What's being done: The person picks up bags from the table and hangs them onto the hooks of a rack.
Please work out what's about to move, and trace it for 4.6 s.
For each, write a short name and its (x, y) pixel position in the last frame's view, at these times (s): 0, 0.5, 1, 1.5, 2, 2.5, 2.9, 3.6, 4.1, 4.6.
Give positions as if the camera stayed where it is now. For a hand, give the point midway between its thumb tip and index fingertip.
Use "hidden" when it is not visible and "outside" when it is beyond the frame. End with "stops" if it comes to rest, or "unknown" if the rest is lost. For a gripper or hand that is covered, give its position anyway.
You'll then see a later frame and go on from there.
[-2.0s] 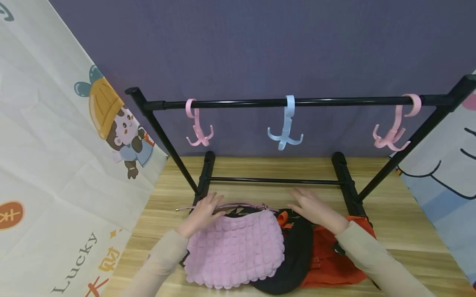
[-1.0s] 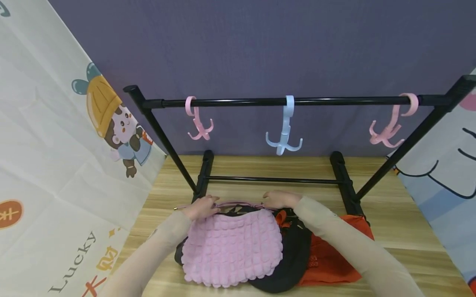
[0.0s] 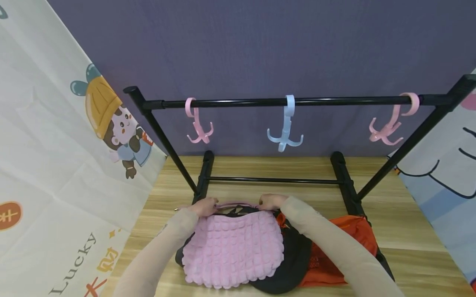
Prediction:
pink quilted handbag: (233, 250) (233, 250) (233, 250) (234, 250) (234, 249) (231, 246) (229, 238) (224, 218) (216, 203) (211, 196)
left hand: (220, 208) (219, 206) (216, 205) (212, 202) (208, 198) (205, 196) (201, 193) (190, 179) (180, 160) (174, 146)
right hand: (260, 209) (263, 208) (258, 203) (258, 200) (256, 196) (254, 195) (252, 193) (243, 177) (233, 164) (227, 155)

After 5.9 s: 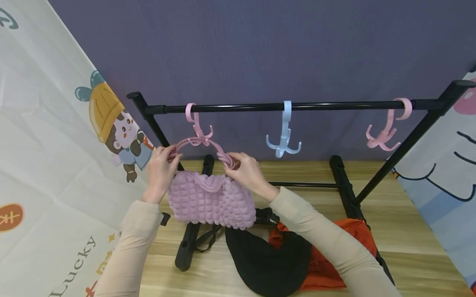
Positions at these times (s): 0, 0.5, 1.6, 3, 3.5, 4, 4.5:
pink quilted handbag: (211, 200) (212, 199) (212, 192) (219, 187) stops
right hand: (229, 162) (228, 160) (228, 145) (230, 145) (229, 148) (231, 153) (243, 173)

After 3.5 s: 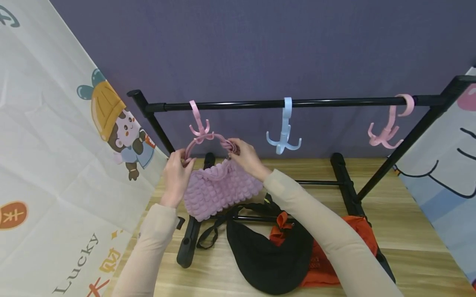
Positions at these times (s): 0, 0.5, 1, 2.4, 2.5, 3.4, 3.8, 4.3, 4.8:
left hand: (191, 155) (191, 157) (212, 176) (241, 210) stops
right hand: (231, 146) (233, 151) (244, 171) (285, 200) (287, 202) (295, 213) (297, 209) (295, 201) (293, 201)

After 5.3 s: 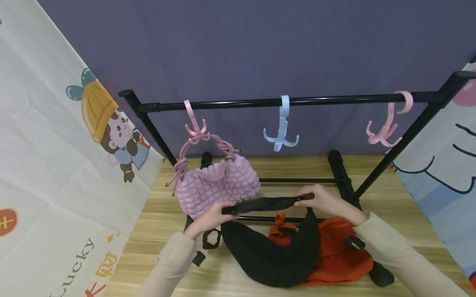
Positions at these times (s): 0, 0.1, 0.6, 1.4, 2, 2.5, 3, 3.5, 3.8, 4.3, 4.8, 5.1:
black crescent bag: (274, 261) (275, 260) (278, 254) (280, 226) (283, 205) (282, 190) (280, 184) (278, 184) (277, 186) (276, 187) stops
left hand: (240, 214) (241, 218) (242, 223) (241, 208) (243, 177) (243, 159) (244, 152) (245, 152) (245, 153) stops
right hand: (297, 203) (299, 204) (302, 200) (315, 181) (323, 155) (324, 136) (322, 128) (316, 128) (315, 130) (313, 133) (309, 137) (306, 141)

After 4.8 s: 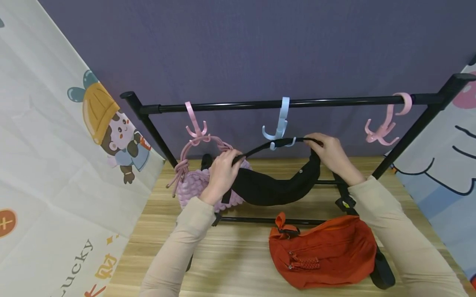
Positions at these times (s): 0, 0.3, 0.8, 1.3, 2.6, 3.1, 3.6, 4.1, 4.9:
left hand: (246, 157) (246, 158) (249, 160) (255, 163) (259, 172) (283, 199) (301, 216) (311, 224) (311, 232)
right hand: (309, 138) (306, 142) (299, 151) (295, 155) (314, 158) (324, 175) (330, 190) (336, 202) (346, 216)

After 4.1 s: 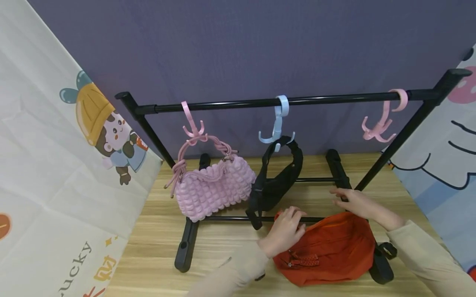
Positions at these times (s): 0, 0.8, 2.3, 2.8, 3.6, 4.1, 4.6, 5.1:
orange waist bag: (324, 251) (324, 251) (324, 253) (326, 256) (329, 241) (334, 230) (342, 220) (352, 212)
left hand: (309, 222) (310, 229) (300, 235) (302, 229) (308, 216) (313, 211) (319, 199) (329, 180)
right hand: (334, 199) (344, 213) (350, 220) (347, 210) (358, 195) (369, 189) (383, 178) (401, 164)

